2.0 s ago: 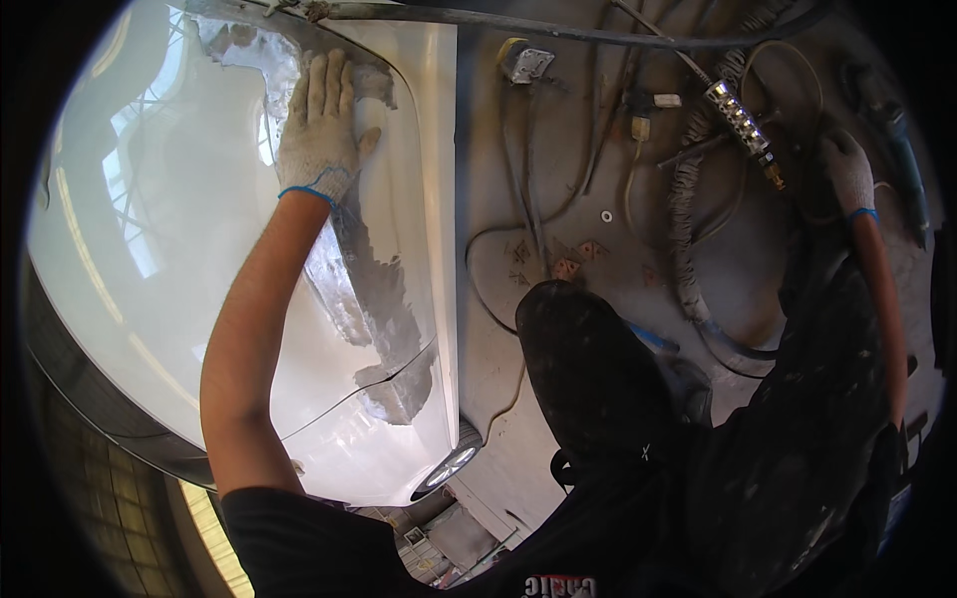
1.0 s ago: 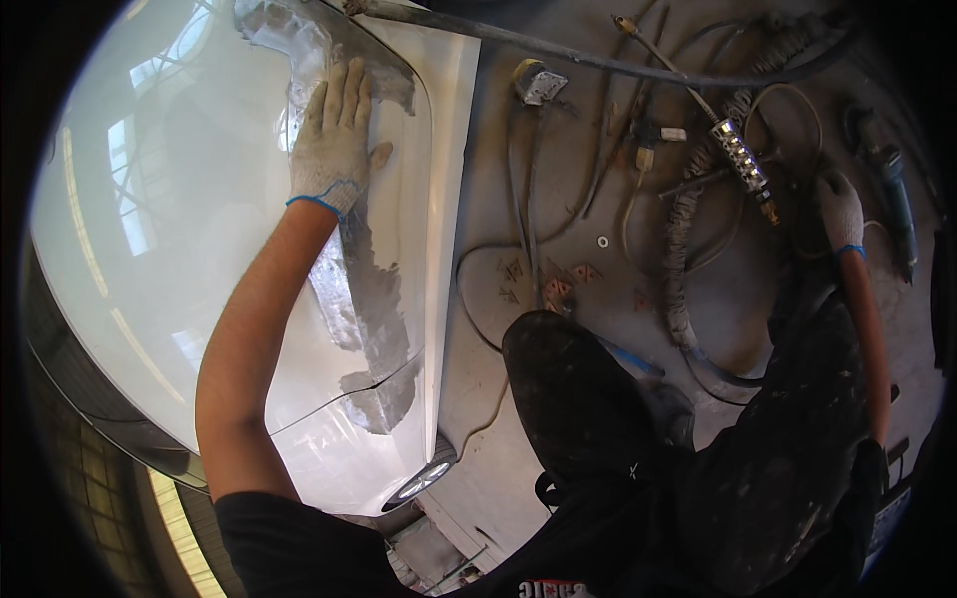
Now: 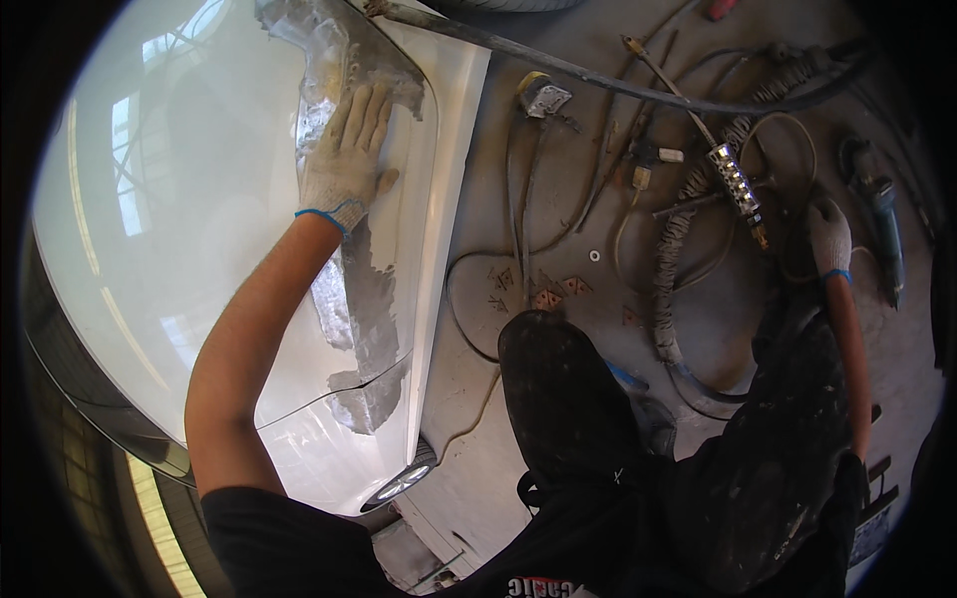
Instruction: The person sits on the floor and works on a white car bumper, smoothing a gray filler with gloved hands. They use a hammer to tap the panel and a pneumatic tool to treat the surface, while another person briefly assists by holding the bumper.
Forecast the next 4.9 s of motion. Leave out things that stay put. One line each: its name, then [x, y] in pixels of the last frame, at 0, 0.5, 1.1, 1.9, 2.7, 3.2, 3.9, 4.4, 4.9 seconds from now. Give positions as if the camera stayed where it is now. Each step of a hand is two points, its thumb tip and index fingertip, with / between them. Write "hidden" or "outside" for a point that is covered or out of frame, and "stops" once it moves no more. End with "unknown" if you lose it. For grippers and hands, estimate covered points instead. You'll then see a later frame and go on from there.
left hand: [388, 168]/[382, 99] [392, 115]/[376, 47] [387, 151]/[371, 85] [394, 109]/[357, 47] [373, 216]/[345, 175] [378, 286]/[347, 249] [384, 166]/[343, 116] [391, 271]/[352, 235] [393, 324]/[365, 296]
right hand: [814, 205]/[814, 205] [815, 204]/[818, 203] [814, 204]/[814, 206] [817, 207]/[818, 209] [817, 208]/[817, 203] [826, 202]/[824, 204] [828, 204]/[827, 205] [849, 244]/[850, 238] [845, 351]/[848, 341]

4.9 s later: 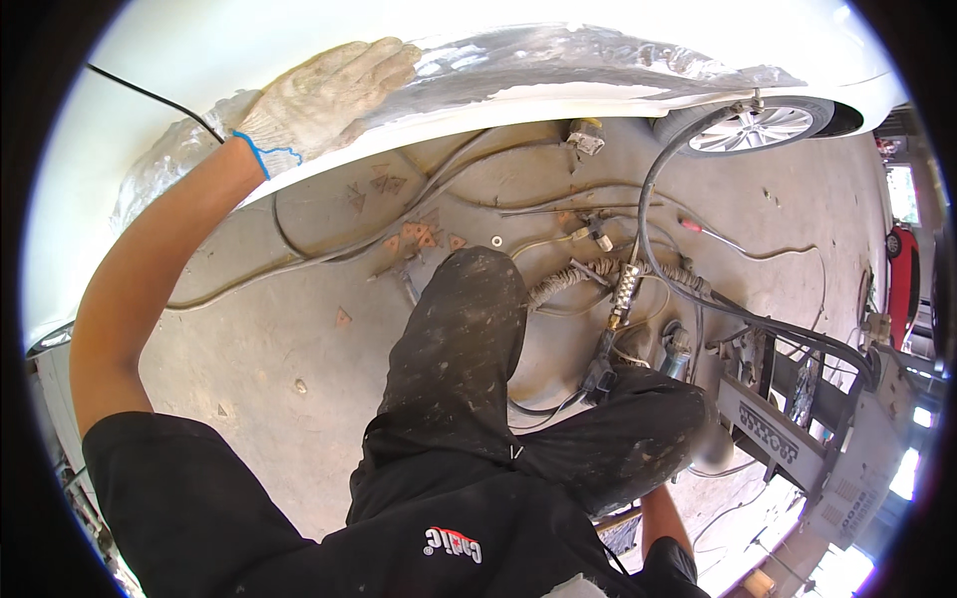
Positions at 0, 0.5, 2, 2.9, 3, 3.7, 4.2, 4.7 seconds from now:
left hand: [360, 121]/[404, 68] [301, 140]/[334, 93] [490, 56]/[527, 24] [523, 54]/[587, 23] [512, 60]/[578, 26] [375, 108]/[418, 55] [290, 142]/[321, 93] [246, 211]/[259, 158]
right hand: [624, 413]/[624, 409] [669, 466]/[670, 461] [584, 388]/[589, 375] [577, 394]/[585, 383] [578, 392]/[587, 380] [567, 379]/[573, 368] [568, 389]/[571, 368] [577, 398]/[581, 381]

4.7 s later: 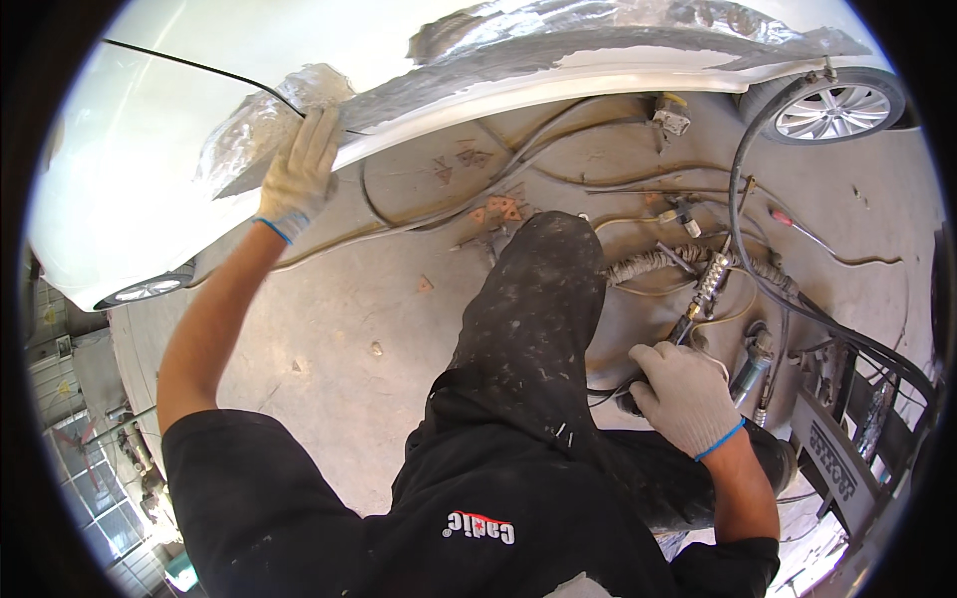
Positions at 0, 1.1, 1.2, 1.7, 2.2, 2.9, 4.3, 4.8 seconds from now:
left hand: [329, 177]/[340, 129] [397, 49]/[400, 13] [391, 53]/[393, 18] [423, 65]/[414, 22] [461, 89]/[463, 25] outside [541, 38]/[609, 37] [644, 28]/[706, 44]
right hand: [644, 383]/[651, 366] [755, 336]/[757, 328] [744, 321]/[745, 315] [711, 263]/[712, 265] [717, 272]/[722, 265] [712, 360]/[716, 359] [654, 409]/[652, 411] [664, 395]/[660, 396]

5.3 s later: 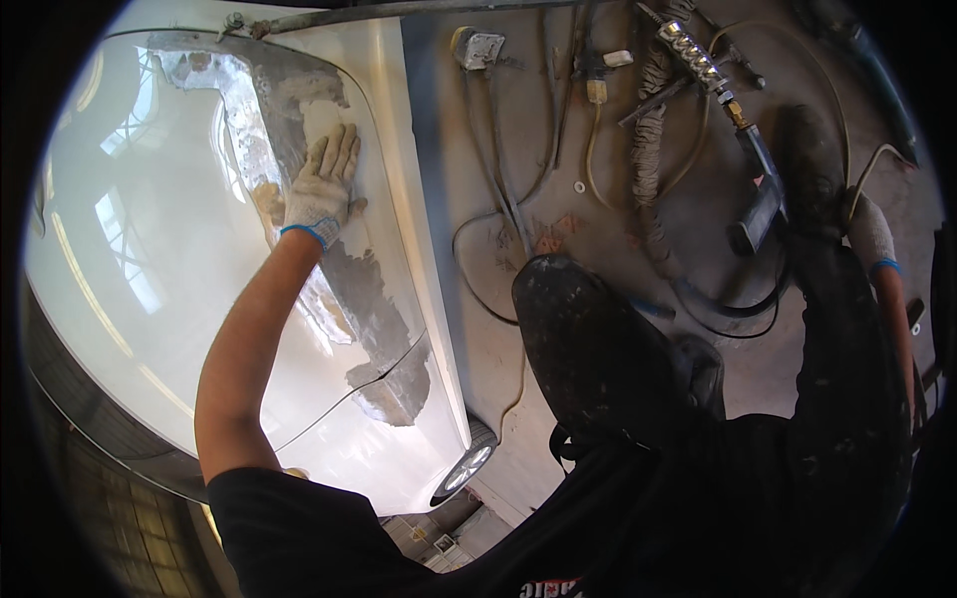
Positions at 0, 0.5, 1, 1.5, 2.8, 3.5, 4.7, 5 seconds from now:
left hand: [357, 194]/[352, 128] [363, 198]/[357, 132] [367, 247]/[368, 187] [356, 303]/[361, 247] [328, 206]/[335, 134] [318, 192]/[316, 122] [348, 194]/[341, 128] [359, 184]/[355, 121]

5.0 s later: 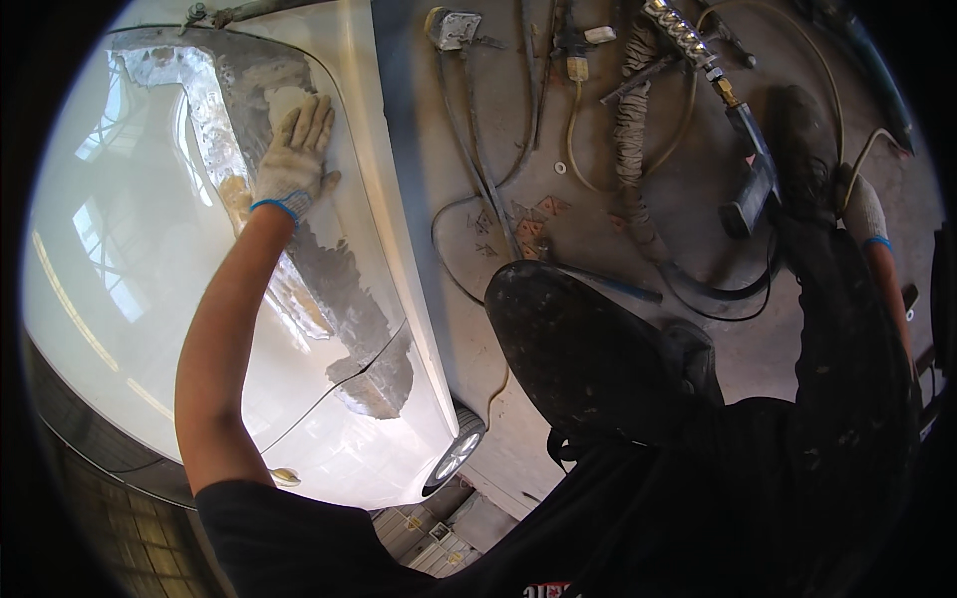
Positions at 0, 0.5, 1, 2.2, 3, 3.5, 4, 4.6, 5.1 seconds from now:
left hand: [331, 172]/[325, 107] [294, 218]/[282, 153] [269, 265]/[230, 227] [305, 243]/[278, 225] [326, 246]/[287, 220] [326, 245]/[288, 220] [326, 243]/[288, 220] [380, 222]/[384, 199] [440, 267]/[408, 250]
right hand: [840, 178]/[840, 173] [839, 178]/[838, 170] [840, 172]/[843, 163] [822, 155]/[831, 147] [809, 142]/[831, 138] [818, 137]/[827, 123] [814, 142]/[827, 128] [821, 126]/[831, 115] [832, 134]/[846, 127]

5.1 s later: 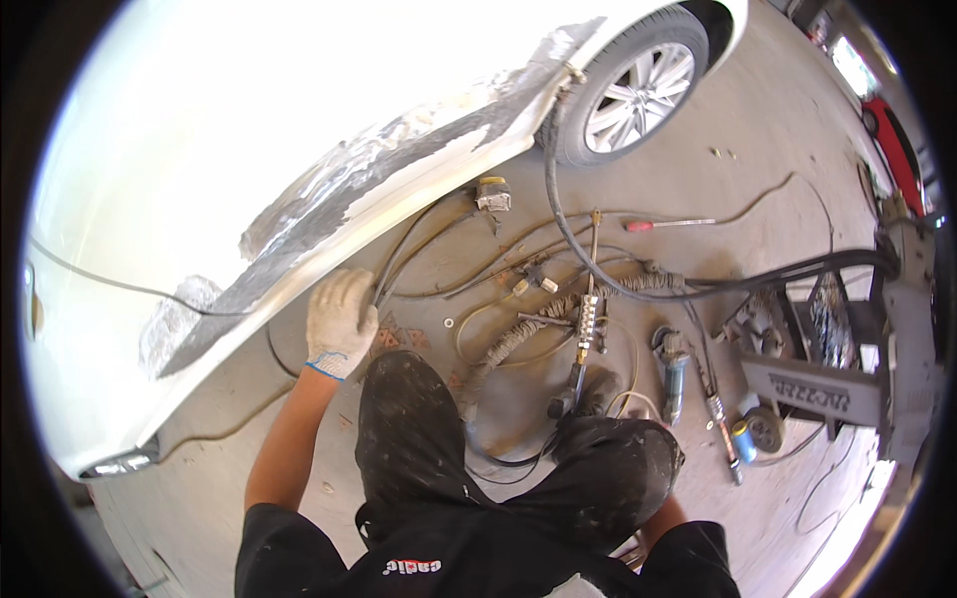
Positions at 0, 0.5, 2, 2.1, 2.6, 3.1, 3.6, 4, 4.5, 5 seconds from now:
dark metal T-handle pulling hook: [544, 318] [544, 318] [544, 318] [544, 318] [544, 318] [544, 318] [544, 318] [544, 318] [552, 352] [525, 358]
left hand: [367, 307]/[363, 274] [376, 171]/[402, 113] [267, 273]/[271, 228] [257, 282]/[258, 238] [247, 317]/[233, 273] [266, 293]/[281, 245] [360, 347]/[369, 326] [509, 336]/[508, 310] [544, 361]/[524, 364] [506, 371]/[485, 390]
right hand: [616, 405]/[625, 405] [573, 372]/[573, 368] [592, 377]/[590, 379] [594, 381]/[591, 384] [598, 381]/[596, 382] [626, 367]/[636, 360] [572, 363]/[577, 348] [578, 369]/[577, 364] [565, 348]/[556, 352] [542, 360]/[532, 374]

